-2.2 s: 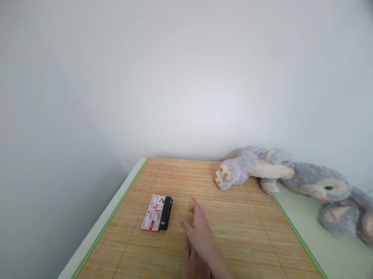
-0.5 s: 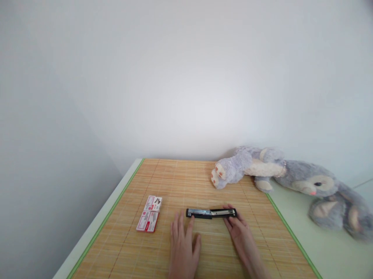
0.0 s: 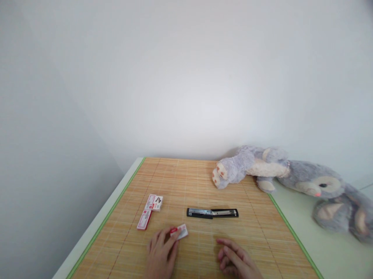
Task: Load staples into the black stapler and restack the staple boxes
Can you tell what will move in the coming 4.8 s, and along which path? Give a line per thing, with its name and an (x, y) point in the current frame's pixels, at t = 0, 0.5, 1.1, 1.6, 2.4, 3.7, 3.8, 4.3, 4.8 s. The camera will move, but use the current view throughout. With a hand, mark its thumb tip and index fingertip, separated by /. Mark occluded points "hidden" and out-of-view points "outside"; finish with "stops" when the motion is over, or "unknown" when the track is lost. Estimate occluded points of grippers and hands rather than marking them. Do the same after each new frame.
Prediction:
black stapler: (212, 213) (212, 213) (212, 213) (212, 213) (212, 213) (207, 218) (212, 218) (207, 216) (199, 217)
red and grey staple box: (180, 232) (207, 235) (197, 232) (200, 231) (207, 234) stops
left hand: (175, 242)/(180, 227) (200, 245)/(200, 228) (194, 239)/(194, 228) (194, 239)/(194, 229) (193, 228)/(191, 216) (196, 225)/(196, 214) stops
right hand: (226, 247)/(217, 243) (218, 242)/(217, 228) (205, 233)/(202, 235) (210, 231)/(208, 232) (211, 239)/(207, 231) (216, 222)/(211, 210) (227, 222)/(220, 208) (219, 218)/(219, 218) (204, 223)/(205, 219)

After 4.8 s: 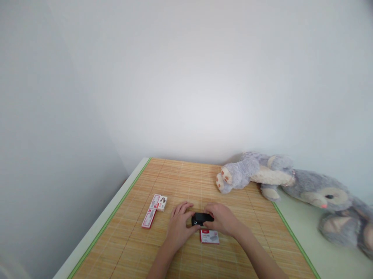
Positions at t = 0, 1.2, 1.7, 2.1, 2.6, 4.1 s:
black stapler: (202, 219) (204, 220) (217, 217) (228, 227) (217, 225) (217, 229)
red and white staple box: (149, 218) (149, 218) (149, 218) (149, 218) (149, 218) (208, 233)
left hand: (200, 228)/(199, 217) (200, 229)/(200, 218) (192, 231)/(203, 219) (203, 251)/(217, 227) (206, 250)/(213, 221) (207, 242)/(204, 216)
right hand: (207, 225)/(208, 221) (211, 221)/(214, 219) (218, 221)/(220, 220) (226, 226)/(228, 228) (214, 224)/(215, 226) (223, 232)/(218, 225)

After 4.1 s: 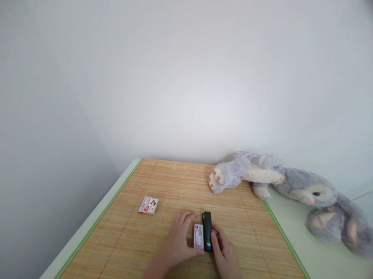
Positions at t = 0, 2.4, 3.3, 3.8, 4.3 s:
black stapler: (207, 231) (207, 230) (259, 234) stops
red and white staple box: (145, 205) (199, 234) (253, 239) stops
small white box with stapler picture: (152, 205) (198, 215) (243, 219) stops
left hand: (196, 246)/(194, 219) (193, 217)/(189, 206) (245, 249)/(239, 215) (243, 253)/(237, 216) (186, 247)/(187, 225)

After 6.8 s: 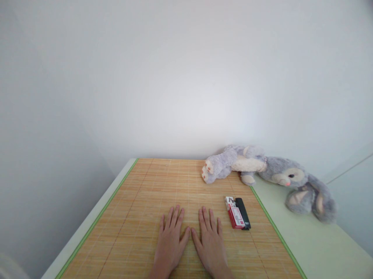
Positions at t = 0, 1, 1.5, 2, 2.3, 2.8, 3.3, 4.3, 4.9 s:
black stapler: (243, 213) (243, 213) (243, 213) (243, 213) (243, 213) (243, 213) (231, 212) (212, 216) (211, 216)
red and white staple box: (237, 217) (237, 217) (237, 217) (237, 217) (237, 217) (231, 216) (224, 215) (176, 200) (174, 195)
small white box with stapler picture: (230, 202) (230, 202) (230, 202) (230, 202) (230, 202) (230, 202) (221, 200) (192, 203) (192, 203)
right hand: (194, 229)/(201, 211) (194, 229)/(200, 210) (194, 229)/(200, 211) (194, 229)/(200, 211) (194, 229)/(201, 211) (226, 215)/(225, 199) (232, 209)/(230, 200) (212, 216)/(213, 205) (211, 216)/(216, 205)

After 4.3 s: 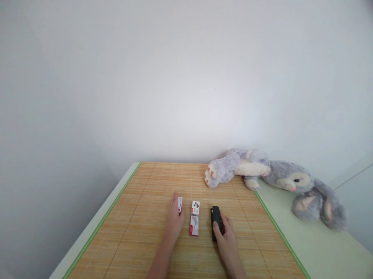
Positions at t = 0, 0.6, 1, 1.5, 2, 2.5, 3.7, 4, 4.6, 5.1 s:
black stapler: (216, 222) (215, 222) (219, 221) (195, 219) (206, 217) stops
red and grey staple box: (194, 225) (194, 225) (196, 223) (198, 247) (198, 247) (197, 240) (188, 235) (187, 235) (193, 234) (195, 236)
red and white staple box: hidden (169, 216) (158, 220) stops
small white box with stapler picture: (195, 208) (195, 208) (198, 201) (200, 198) stops
left hand: (181, 208)/(178, 193) (173, 221)/(177, 208) (198, 224)/(198, 209) (195, 250)/(196, 229) (187, 238)/(191, 226) (194, 250)/(195, 234) (186, 242)/(186, 223) (184, 241)/(184, 230) (179, 244)/(179, 231) (190, 242)/(190, 230)
right hand: (216, 222)/(217, 210) (215, 222)/(220, 210) (219, 222)/(220, 212) (196, 223)/(194, 216) (223, 215)/(220, 211) (209, 240)/(207, 246) (188, 222)/(187, 224) (192, 236)/(188, 237) (202, 240)/(197, 232) (211, 229)/(207, 219)

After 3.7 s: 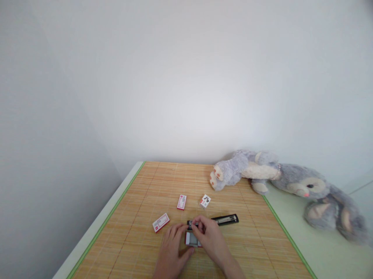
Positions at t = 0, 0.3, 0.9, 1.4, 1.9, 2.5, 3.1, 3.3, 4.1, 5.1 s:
black stapler: (217, 222) (217, 222) (217, 222) (217, 222) (211, 221) (204, 223) (220, 221) (223, 214) (207, 221) (162, 218)
red and grey staple box: (194, 239) (192, 240) (199, 239) (201, 241) (202, 239) (189, 244) (180, 226) (186, 221) (185, 227) (155, 225)
red and white staple box: (161, 222) (161, 222) (161, 222) (161, 222) (161, 222) (161, 222) (176, 221) (182, 217) (177, 220) hidden
red and white staple box: (182, 201) (182, 201) (182, 201) (182, 201) (182, 201) (182, 201) (182, 201) (183, 201) (180, 207) (153, 203)
small white box with stapler picture: (205, 201) (205, 201) (205, 201) (205, 201) (205, 201) (205, 201) (205, 201) (205, 201) (188, 210) (159, 205)
left hand: (192, 247)/(191, 227) (189, 246)/(190, 235) (184, 249)/(184, 235) (196, 248)/(196, 235) (203, 246)/(199, 226) (188, 248)/(187, 237) (180, 228)/(178, 206) (187, 223)/(185, 202) (187, 227)/(186, 208) (153, 218)/(155, 204)
right hand: (194, 226)/(192, 228) (198, 241)/(194, 242) (209, 246)/(203, 237) (218, 235)/(213, 224) (222, 223)/(221, 223) (205, 227)/(204, 223) (221, 223)/(221, 221) (220, 214)/(220, 200) (200, 211)/(199, 201) (162, 238)/(164, 218)

